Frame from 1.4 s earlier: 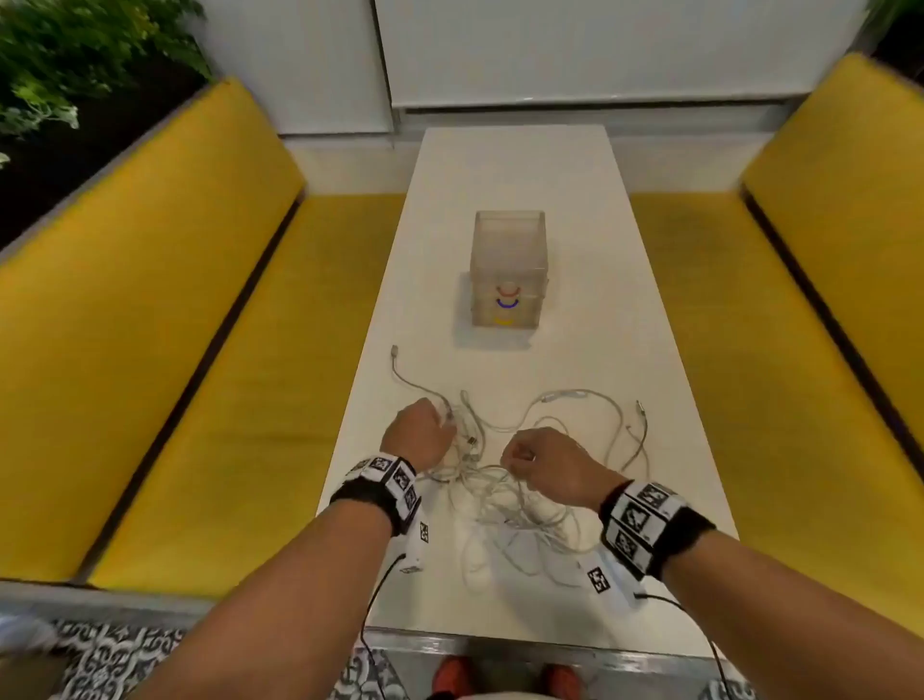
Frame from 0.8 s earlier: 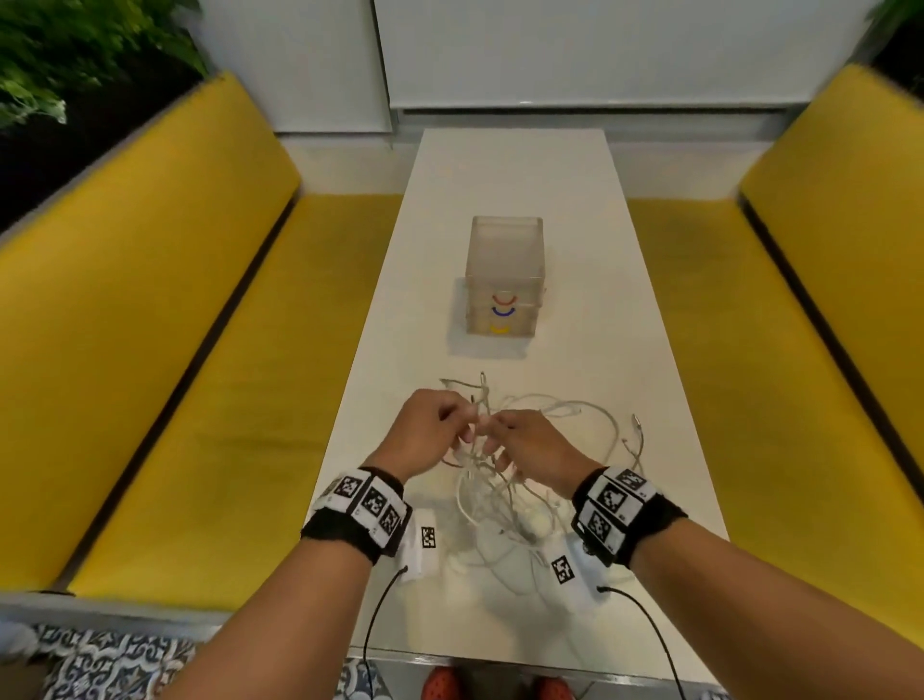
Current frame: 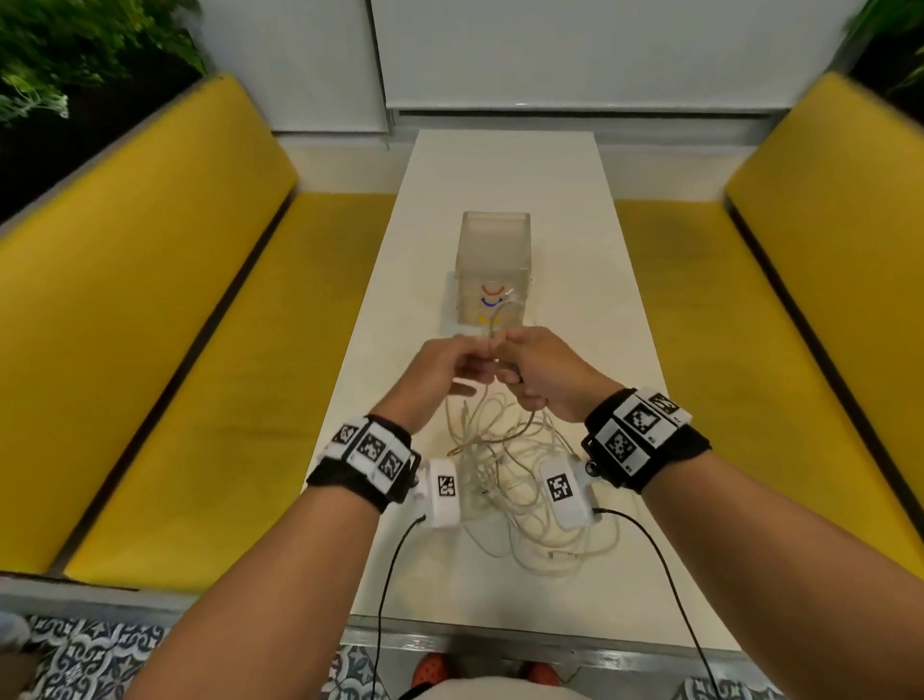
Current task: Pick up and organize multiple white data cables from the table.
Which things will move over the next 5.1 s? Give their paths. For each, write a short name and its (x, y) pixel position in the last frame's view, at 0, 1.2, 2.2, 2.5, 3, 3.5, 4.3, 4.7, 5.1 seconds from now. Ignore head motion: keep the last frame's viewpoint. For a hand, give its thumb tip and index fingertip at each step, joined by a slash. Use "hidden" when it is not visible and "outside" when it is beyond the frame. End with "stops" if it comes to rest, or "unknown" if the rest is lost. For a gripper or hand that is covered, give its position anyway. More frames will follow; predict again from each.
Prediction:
bunch of white data cables: (505, 455) (532, 468) (529, 456) (516, 469) (521, 466) (522, 471) (522, 461) (510, 461) (483, 432)
left hand: (477, 339)/(495, 360) (495, 302)/(509, 314) (517, 317)/(500, 347) (462, 244)/(437, 290) (401, 174)/(417, 197) (512, 302)/(512, 353) (445, 249)/(429, 270) (426, 298)/(428, 300) (423, 311)/(426, 317)
right hand: (497, 345)/(486, 354) (507, 347)/(512, 380) (511, 330)/(504, 357) (519, 406)/(517, 426) (519, 417)/(513, 435) (507, 374)/(499, 394) (547, 362)/(534, 374) (543, 401)/(550, 360) (502, 431)/(521, 388)

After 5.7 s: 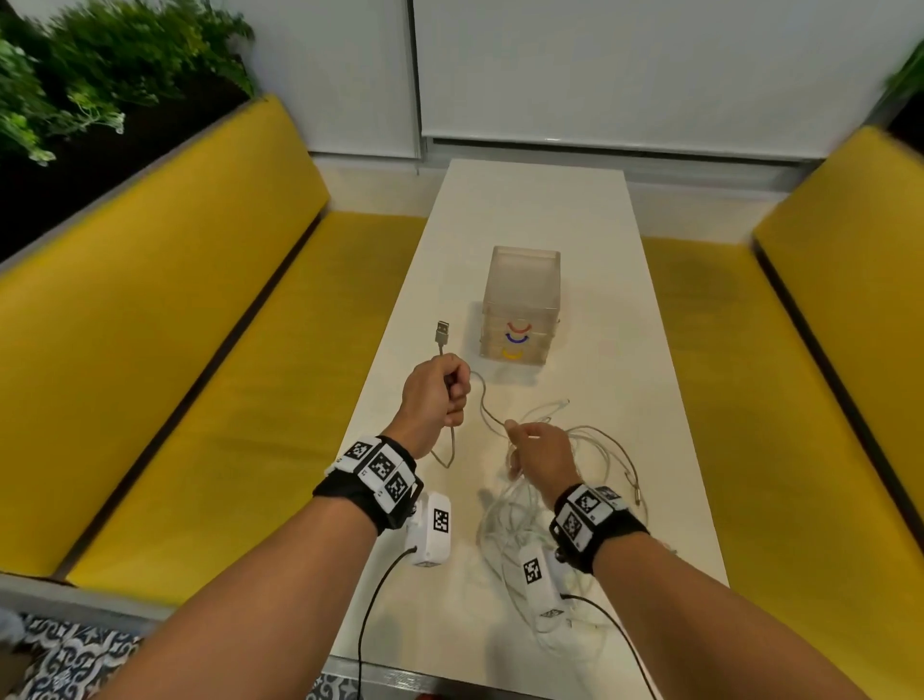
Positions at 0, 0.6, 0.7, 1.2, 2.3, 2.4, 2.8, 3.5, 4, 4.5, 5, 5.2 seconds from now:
bunch of white data cables: (515, 498) (548, 512) (549, 517) (550, 532) (546, 511) (543, 500) (547, 495) (543, 482) (540, 498) (555, 497) (543, 510) (554, 505)
left hand: (454, 374)/(462, 381) (517, 369)/(524, 396) (532, 380)/(537, 401) (499, 317)/(525, 341) (514, 274)/(504, 322) (500, 258)/(498, 309) (520, 316)/(488, 350) (563, 309)/(551, 333) (534, 254)/(522, 288) (602, 356)/(576, 384) (524, 266)/(510, 302) (490, 289)/(479, 307)
right hand: (507, 425)/(510, 446) (549, 430)/(527, 399) (545, 441)/(525, 424) (556, 501)/(536, 504) (542, 478)/(533, 496) (540, 490)/(531, 510) (560, 435)/(550, 461) (559, 440)/(551, 465) (558, 480)/(553, 507) (575, 382)/(561, 406) (627, 419)/(608, 431) (631, 445)/(632, 458)

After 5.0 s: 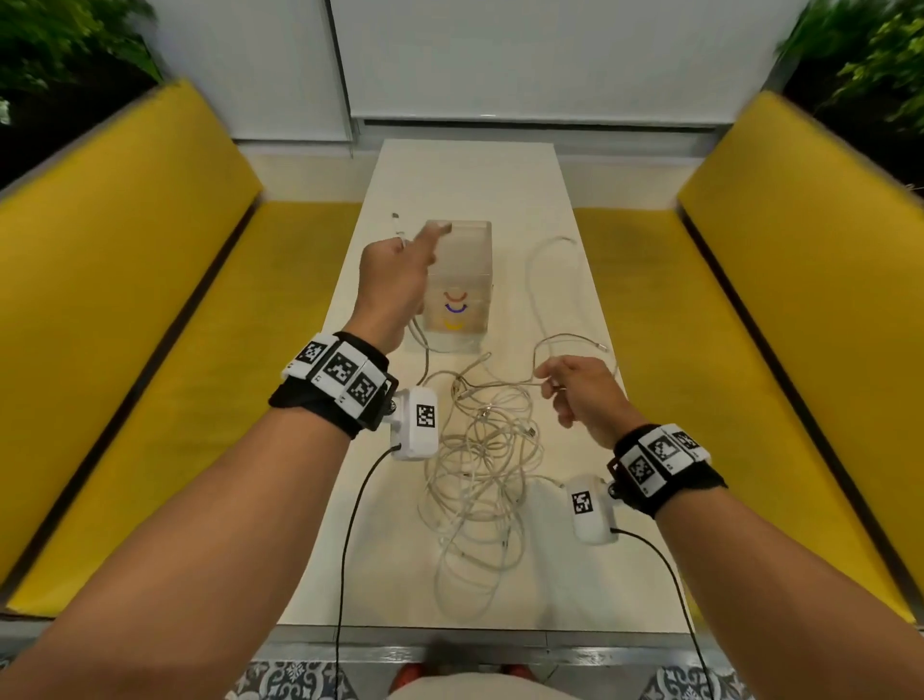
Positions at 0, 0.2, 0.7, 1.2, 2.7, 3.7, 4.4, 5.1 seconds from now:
bunch of white data cables: (479, 455) (484, 445) (487, 444) (485, 441) (479, 449) (489, 428) (486, 442) (489, 430)
left hand: (437, 224)/(427, 260) (407, 249)/(396, 266) (401, 267)/(403, 289) (414, 278)/(410, 297) (391, 220)/(413, 241) (520, 297)/(494, 311) (442, 284)/(431, 299) (425, 279)/(419, 291)
right hand: (553, 365)/(537, 379) (562, 391)/(566, 404) (535, 439)/(516, 426) (530, 429)/(534, 429) (462, 409)/(466, 436) (519, 309)/(512, 328) (565, 400)/(562, 371) (461, 554)/(472, 545)

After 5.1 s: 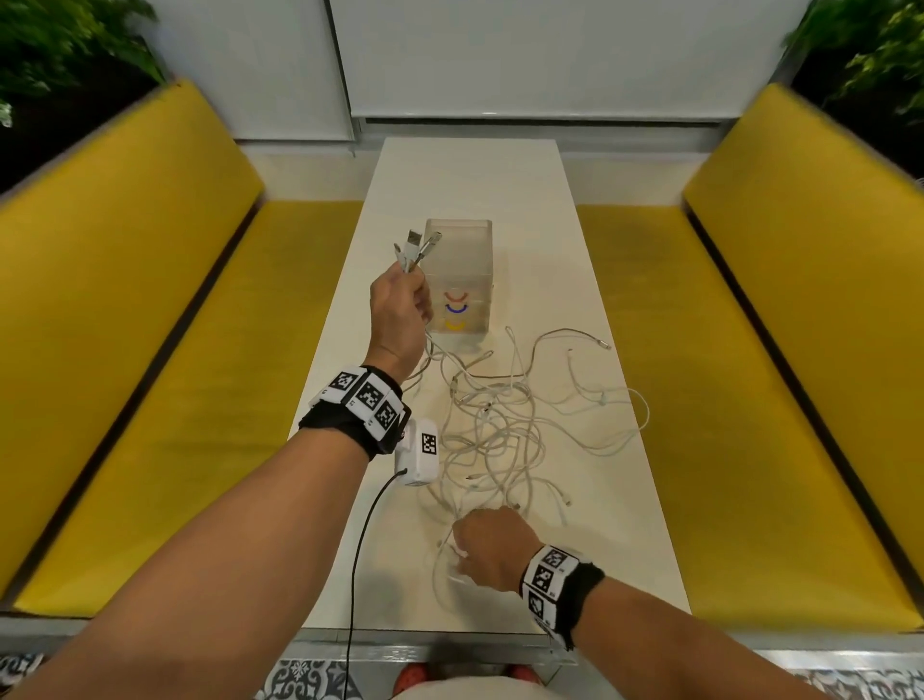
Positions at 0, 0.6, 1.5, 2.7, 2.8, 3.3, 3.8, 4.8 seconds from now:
bunch of white data cables: (488, 433) (485, 423) (483, 407) (488, 405) (486, 406) (486, 403) (493, 411) (482, 399)
left hand: (422, 282)/(415, 294) (425, 276)/(422, 290) (410, 248)/(430, 264) (511, 275)/(492, 308) (511, 278)/(493, 306) (379, 108)/(391, 164) (376, 165)/(380, 203) (374, 242)/(372, 268)
right hand: (461, 557)/(472, 548) (512, 337)/(514, 349) (496, 377)/(488, 395) (505, 301)/(495, 320) (508, 300)/(496, 318) (538, 433)/(532, 450) (600, 351)/(593, 379) (534, 440)/(523, 422)

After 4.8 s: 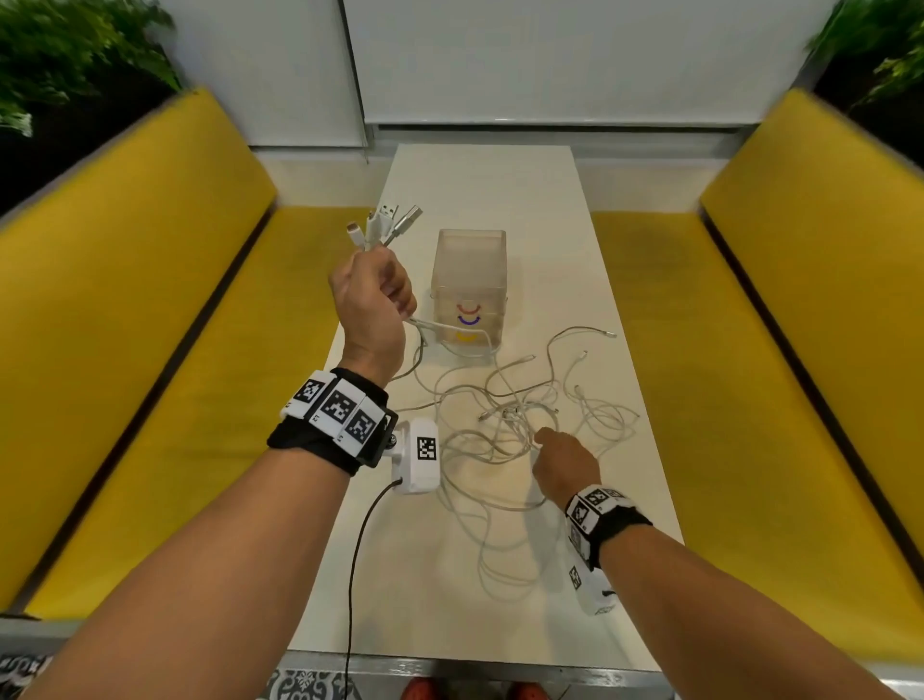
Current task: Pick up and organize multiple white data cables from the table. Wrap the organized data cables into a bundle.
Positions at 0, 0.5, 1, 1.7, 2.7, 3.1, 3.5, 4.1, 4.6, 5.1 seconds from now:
bunch of white data cables: (498, 426) (489, 421) (499, 428) (502, 438) (500, 416) (507, 437) (521, 454) (517, 393) (503, 390) (489, 418)
left hand: (388, 261)/(386, 289) (396, 272)/(389, 295) (416, 287)/(405, 306) (405, 269)/(401, 297) (417, 186)/(444, 229) (362, 133)/(397, 183) (494, 196)/(486, 233) (328, 165)/(319, 194) (346, 208)/(337, 236) (381, 277)/(367, 298)
right hand: (548, 459)/(537, 439) (530, 461)/(535, 461) (532, 425)/(550, 444) (584, 477)/(595, 465) (520, 375)/(527, 404) (548, 447)/(549, 420) (445, 379)/(446, 347) (569, 310)/(558, 319) (564, 254)/(561, 289) (561, 430)/(531, 395)

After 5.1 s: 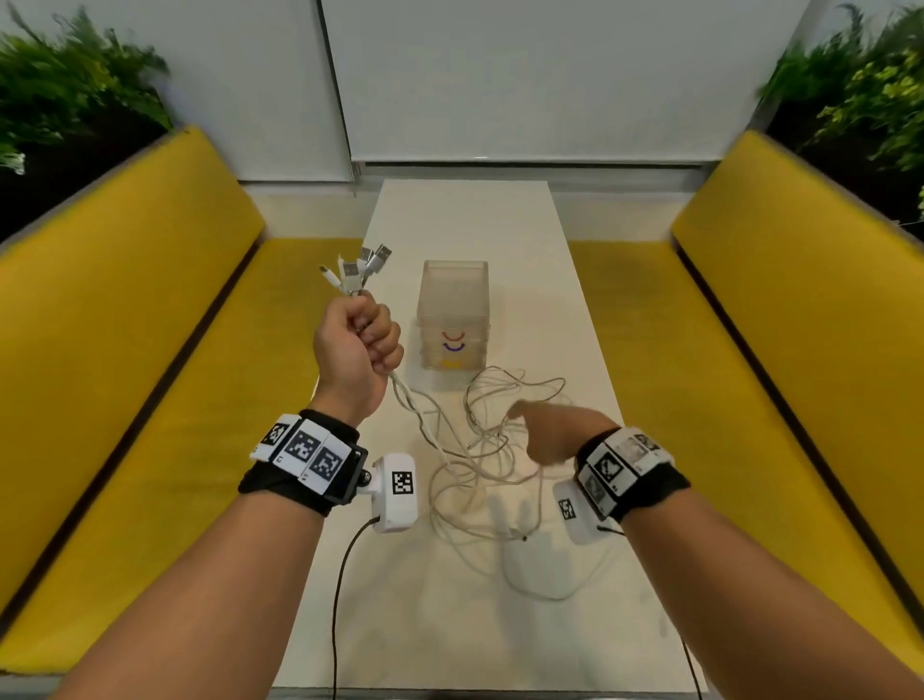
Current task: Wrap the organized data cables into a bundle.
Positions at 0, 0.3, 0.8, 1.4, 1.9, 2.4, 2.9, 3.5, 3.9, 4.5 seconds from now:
bunch of white data cables: (474, 440) (461, 450) (459, 446) (473, 424) (495, 427) (470, 422) (465, 426) (468, 439) (472, 443) (444, 433)
left hand: (370, 309)/(356, 328) (395, 326)/(379, 344) (404, 329)/(402, 344) (459, 324)/(459, 340) (491, 294)/(503, 311) (372, 241)/(396, 268) (344, 201)/(375, 231) (300, 184)/(334, 209) (337, 221)/(363, 262) (394, 286)/(404, 332)
right hand: (544, 451)/(514, 418) (483, 409)/(461, 408) (486, 447)/(487, 441) (473, 323)/(471, 336) (491, 337)/(496, 323) (479, 435)/(475, 449) (469, 447)/(460, 466) (511, 357)/(499, 386) (512, 492)/(516, 528) (488, 433)/(467, 427)

